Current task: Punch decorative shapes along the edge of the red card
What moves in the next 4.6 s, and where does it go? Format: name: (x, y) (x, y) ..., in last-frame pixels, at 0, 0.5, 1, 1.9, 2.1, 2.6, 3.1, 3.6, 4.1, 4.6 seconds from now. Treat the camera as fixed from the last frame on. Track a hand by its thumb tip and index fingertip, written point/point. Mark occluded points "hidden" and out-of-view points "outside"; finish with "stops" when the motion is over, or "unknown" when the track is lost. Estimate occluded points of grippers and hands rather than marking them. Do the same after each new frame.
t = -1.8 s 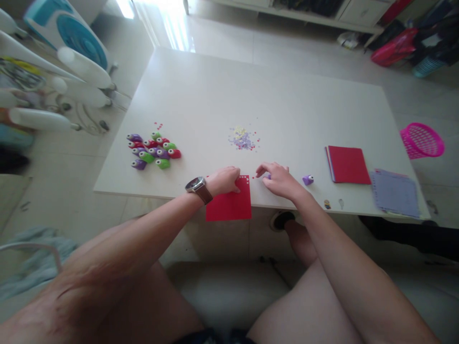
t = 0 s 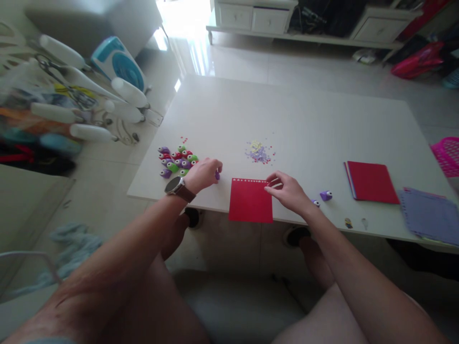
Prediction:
purple craft punch: (217, 176) hidden hidden (192, 172) stops
purple craft punch: (316, 204) (316, 204) (316, 204) (286, 195) (279, 193) (273, 190) (274, 189) (274, 190) (271, 193) (269, 192)
left hand: (216, 180)/(220, 176) (201, 176)/(205, 176) (221, 177)/(223, 172) (251, 195)/(251, 187) (249, 193)/(252, 189) (251, 190)/(255, 185) (251, 190)/(256, 184) (251, 190)/(256, 183) (251, 190)/(256, 182) (252, 191)/(259, 186)
right hand: (265, 187)/(267, 184) (264, 190)/(263, 190) (296, 191)/(296, 190) (287, 197)/(282, 194) (282, 195)/(276, 190) (279, 193)/(274, 189) (280, 193)/(274, 189) (279, 193)/(273, 188) (276, 195)/(271, 193) (273, 195)/(269, 195)

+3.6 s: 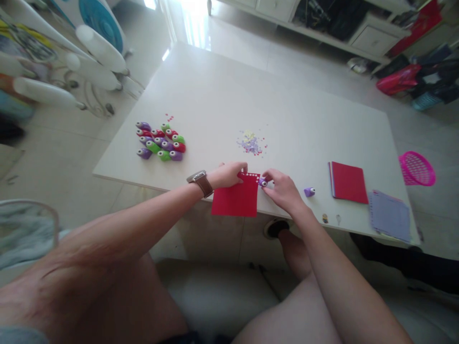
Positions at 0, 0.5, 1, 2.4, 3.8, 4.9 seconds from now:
left hand: (239, 181)/(245, 175) (239, 181)/(245, 174) (240, 182)/(247, 178) (256, 181)/(248, 179) (245, 185)/(245, 180) (256, 187)/(261, 180)
right hand: (266, 187)/(261, 181) (263, 188)/(259, 186) (261, 188)/(257, 187) (255, 184)/(262, 186) (268, 191)/(262, 184) (261, 183)/(263, 176)

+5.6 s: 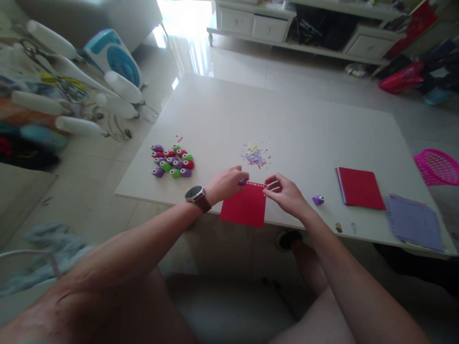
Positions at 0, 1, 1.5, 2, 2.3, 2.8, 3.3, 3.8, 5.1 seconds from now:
purple craft punch: (242, 182) (211, 166) (197, 160) stops
purple craft punch: (318, 200) (318, 200) (314, 196) (281, 194) (272, 192) (272, 190) (271, 191) (271, 191) (267, 196)
left hand: (241, 184)/(247, 184) (217, 168)/(222, 163) (245, 190)/(248, 182) (242, 193)/(243, 186) (241, 190)/(244, 188) (244, 188)/(248, 186) (244, 187)/(248, 184) stops
right hand: (263, 190)/(266, 185) (275, 192)/(273, 191) (311, 200)/(308, 195) (282, 196)/(278, 195) (275, 195)/(271, 193) (275, 193)/(272, 192) (275, 193)/(273, 192) (274, 194)/(273, 193) (270, 198)/(265, 198)

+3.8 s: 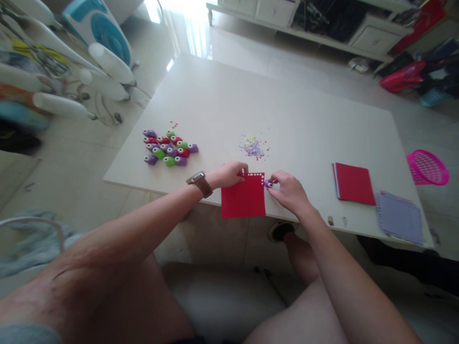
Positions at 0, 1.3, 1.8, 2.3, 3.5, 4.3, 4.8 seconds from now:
purple craft punch: (268, 183) (264, 189) (266, 190) (263, 189) (265, 189) (268, 189) (278, 190)
left hand: (241, 180)/(245, 177) (242, 182)/(248, 175) (246, 185)/(248, 184) (248, 188)/(248, 184) (267, 185)/(251, 179) (250, 181)/(248, 181) (249, 190)/(247, 181)
right hand: (270, 187)/(269, 186) (266, 191)/(261, 191) (269, 191)/(264, 192) (267, 191)/(262, 190) (262, 189)/(269, 190) (269, 192)/(265, 188) (279, 191)/(273, 186)

